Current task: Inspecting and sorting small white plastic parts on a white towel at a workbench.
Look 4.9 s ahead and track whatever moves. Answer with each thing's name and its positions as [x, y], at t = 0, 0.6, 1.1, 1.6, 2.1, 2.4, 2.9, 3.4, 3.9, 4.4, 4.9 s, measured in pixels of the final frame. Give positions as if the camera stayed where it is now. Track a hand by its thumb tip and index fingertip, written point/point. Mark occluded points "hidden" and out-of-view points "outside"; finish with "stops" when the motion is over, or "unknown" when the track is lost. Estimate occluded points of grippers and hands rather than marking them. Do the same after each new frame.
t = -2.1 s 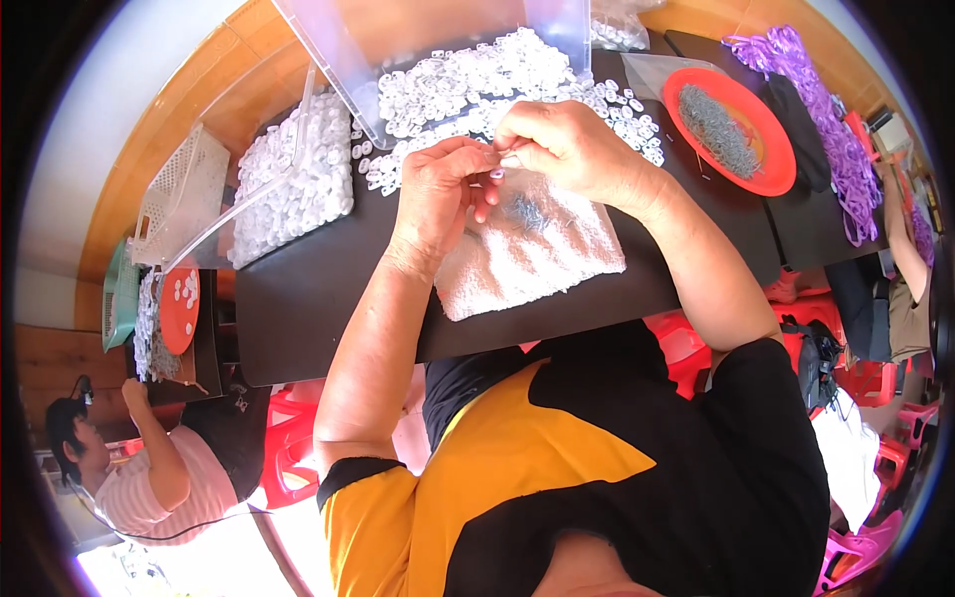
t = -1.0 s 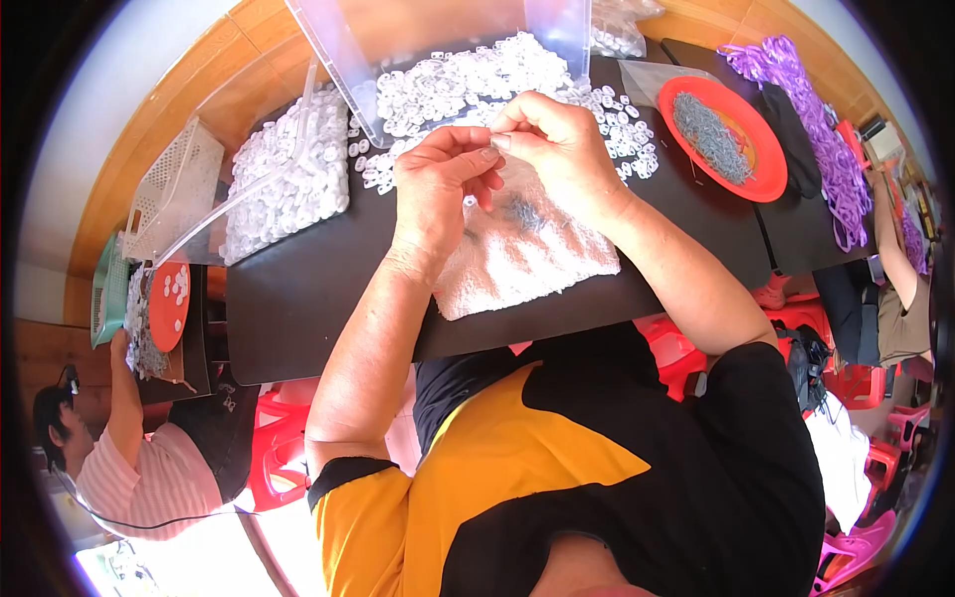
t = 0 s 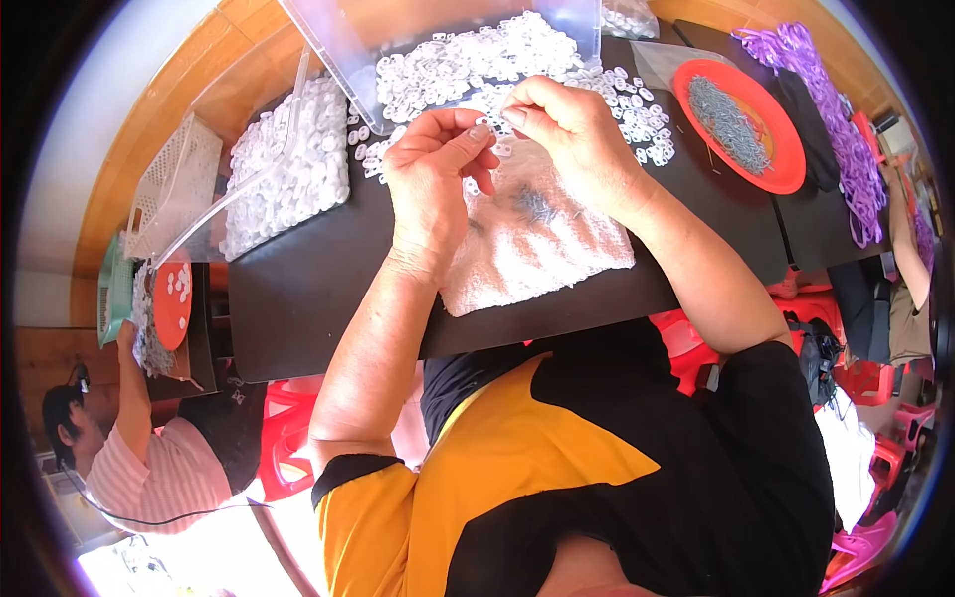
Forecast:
left hand: [481, 128]/[482, 123] [483, 129]/[484, 122] [483, 135]/[485, 126] [482, 131]/[484, 126] [480, 134]/[482, 128] [481, 133]/[482, 127] [480, 134]/[482, 129] [485, 133]/[484, 129] [490, 136]/[491, 137] [487, 136]/[489, 134] [485, 144]/[485, 142]
right hand: [511, 114]/[515, 113] [509, 120]/[513, 122] [516, 124]/[512, 123] [514, 124]/[512, 125] [518, 122]/[518, 115] [518, 125]/[514, 117] [515, 128]/[506, 120] [518, 130]/[507, 121] [522, 133]/[509, 124] [523, 137]/[507, 126] [512, 142]/[502, 137]

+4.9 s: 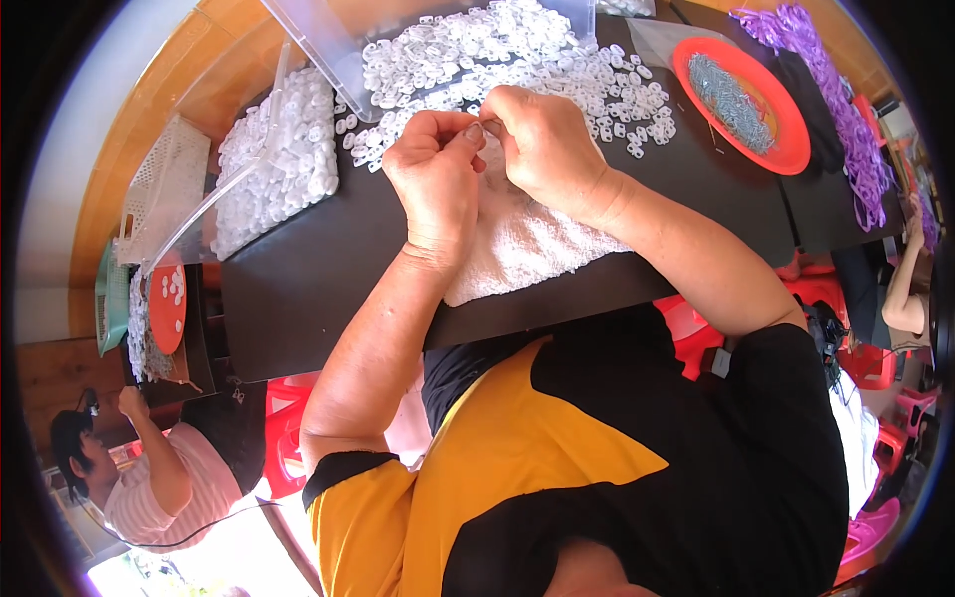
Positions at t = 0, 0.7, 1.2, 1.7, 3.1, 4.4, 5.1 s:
small white plastic part: [476, 127] [480, 115] [477, 114] [479, 125] [483, 132] [489, 147] [479, 125]
small metal pin: [483, 124] [492, 110] [491, 113] [491, 122] [493, 130] [497, 145] [490, 119]
left hand: [476, 128]/[476, 125] [482, 118]/[480, 121] [478, 115]/[479, 123] [480, 125]/[479, 134] [483, 135]/[482, 146] [488, 151]/[487, 155] [478, 129]/[481, 135]
right hand: [505, 124]/[494, 119] [519, 111]/[501, 104] [518, 115]/[500, 108] [509, 125]/[499, 120] [514, 136]/[505, 129] [508, 156]/[512, 145] [499, 120]/[503, 121]

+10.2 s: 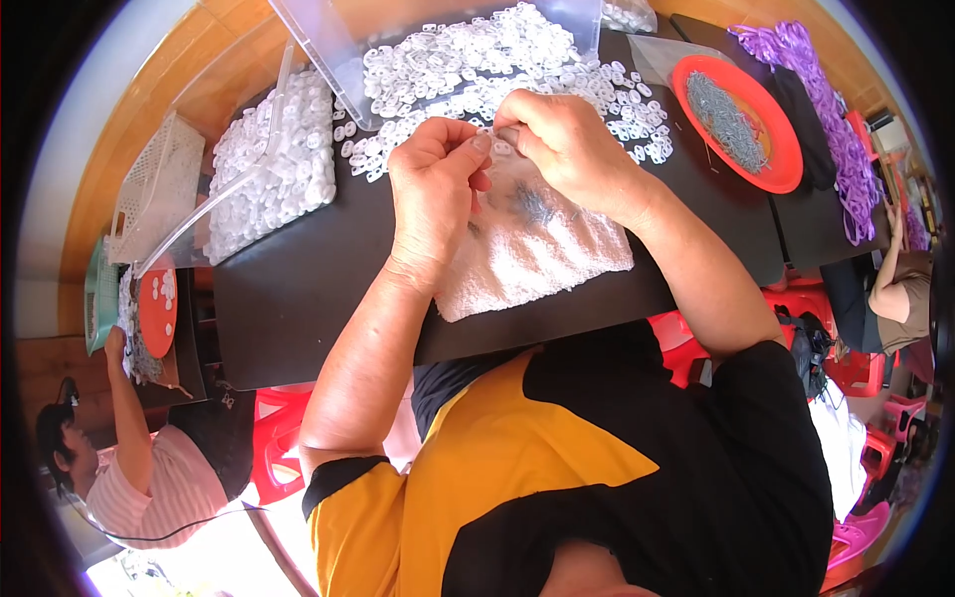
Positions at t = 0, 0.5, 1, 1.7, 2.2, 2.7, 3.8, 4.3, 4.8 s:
small metal pin: [494, 130] [488, 138] [490, 129] [494, 150] [489, 144] stops
right hand: [518, 132]/[507, 123] [516, 140]/[496, 135] [510, 131]/[501, 124] [511, 154]/[502, 149] [506, 145]/[496, 144] [512, 147]/[502, 143] [508, 155]/[504, 148] [514, 134]/[505, 129] [509, 145]/[502, 140]

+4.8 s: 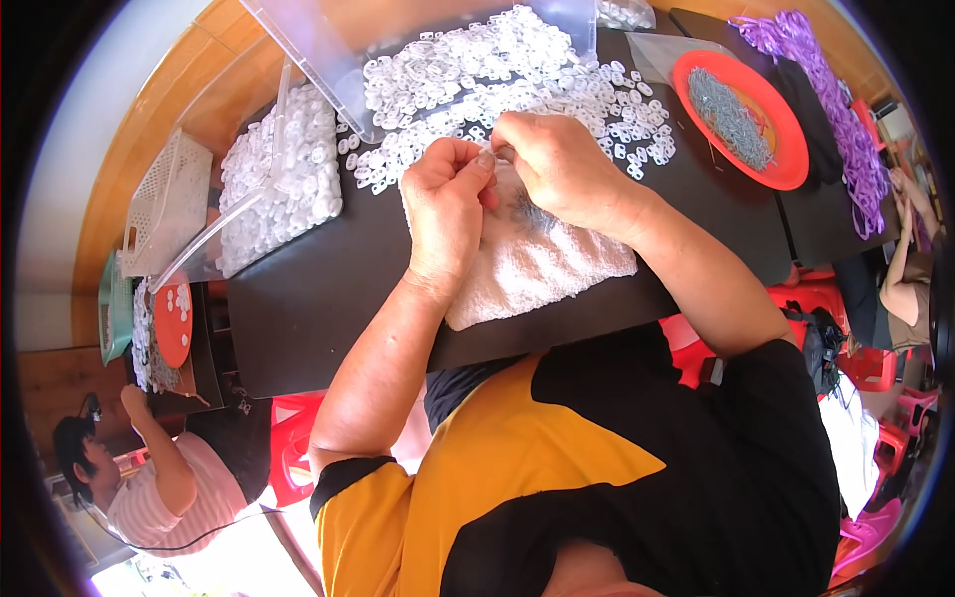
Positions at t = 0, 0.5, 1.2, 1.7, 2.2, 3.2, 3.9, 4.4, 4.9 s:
left hand: [487, 154]/[488, 162] [403, 121]/[416, 127] [524, 171]/[524, 175] [530, 173]/[532, 177] [533, 174]/[533, 177] [471, 148]/[475, 159] [488, 146]/[491, 153] [486, 144]/[487, 149] [486, 142]/[485, 146]
right hand: [508, 153]/[501, 148] [520, 141]/[518, 134] [427, 143]/[425, 129] [409, 131]/[392, 133] [454, 99]/[441, 91] [524, 98]/[522, 84] [552, 126]/[549, 124] [548, 148]/[550, 141] [527, 111]/[525, 111]

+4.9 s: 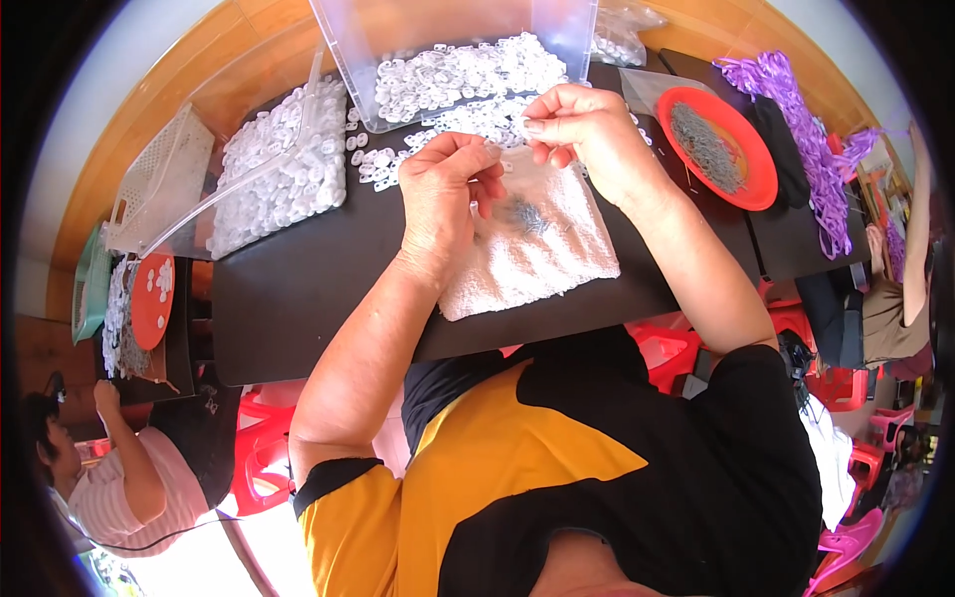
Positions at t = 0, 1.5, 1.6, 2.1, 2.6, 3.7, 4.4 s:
small white plastic part: [524, 125] [505, 139] [506, 139] [504, 141] [502, 138] [513, 165] [511, 179]
left hand: [491, 148]/[489, 152] [493, 154]/[491, 156] [495, 154]/[493, 156] [493, 157]/[491, 157] [497, 150]/[495, 154] [536, 188]/[515, 153] [541, 199]/[512, 167]
right hand: [530, 124]/[528, 125] [517, 139]/[516, 135] [518, 138]/[517, 135] [518, 140]/[516, 136] [520, 136]/[512, 138] [524, 152]/[525, 183] [516, 173]/[523, 197]

